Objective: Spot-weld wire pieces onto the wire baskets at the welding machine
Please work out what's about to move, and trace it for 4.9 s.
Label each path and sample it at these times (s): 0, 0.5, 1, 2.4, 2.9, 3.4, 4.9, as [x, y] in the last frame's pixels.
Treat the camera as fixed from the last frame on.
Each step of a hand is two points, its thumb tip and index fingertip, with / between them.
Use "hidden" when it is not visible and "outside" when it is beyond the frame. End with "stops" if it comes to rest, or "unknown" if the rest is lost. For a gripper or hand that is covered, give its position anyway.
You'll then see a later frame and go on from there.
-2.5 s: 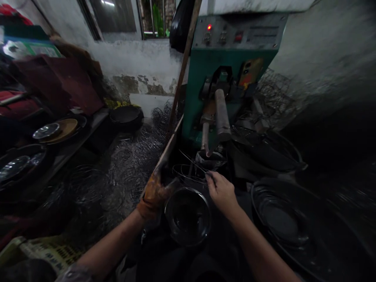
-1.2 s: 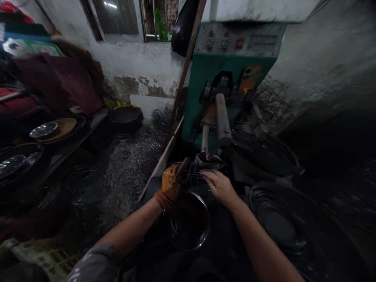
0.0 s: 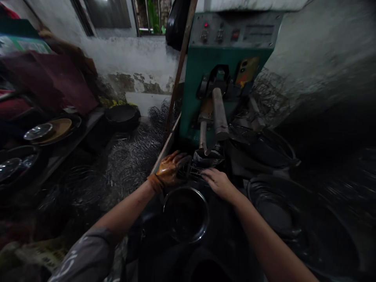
oval wire basket: [192, 170] [193, 169] [195, 171] [193, 176] [200, 170] [207, 164] [206, 159]
thin straight wire piece: [193, 168] [194, 165] [195, 168] [194, 172] [201, 163] hidden hidden
left hand: [187, 180]/[189, 157] [186, 175]/[187, 167] [183, 179]/[184, 171] [184, 184]/[185, 177] [188, 172]/[190, 168] unknown
right hand: [203, 175]/[198, 176] [208, 173]/[204, 174] [208, 175]/[204, 177] [207, 178]/[203, 181] [212, 169]/[208, 170] [216, 163]/[213, 164] [217, 160]/[215, 162]

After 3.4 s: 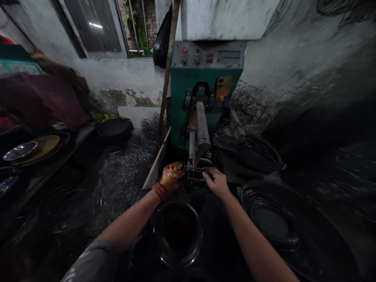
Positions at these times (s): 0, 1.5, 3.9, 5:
oval wire basket: [196, 174] [195, 169] [187, 169] [186, 173]

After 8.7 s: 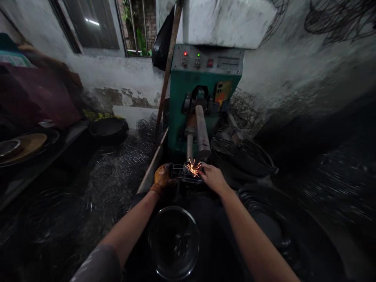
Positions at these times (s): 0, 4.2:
oval wire basket: [186, 173] [190, 182]
right hand: [199, 171]/[198, 171] [205, 180]/[205, 182]

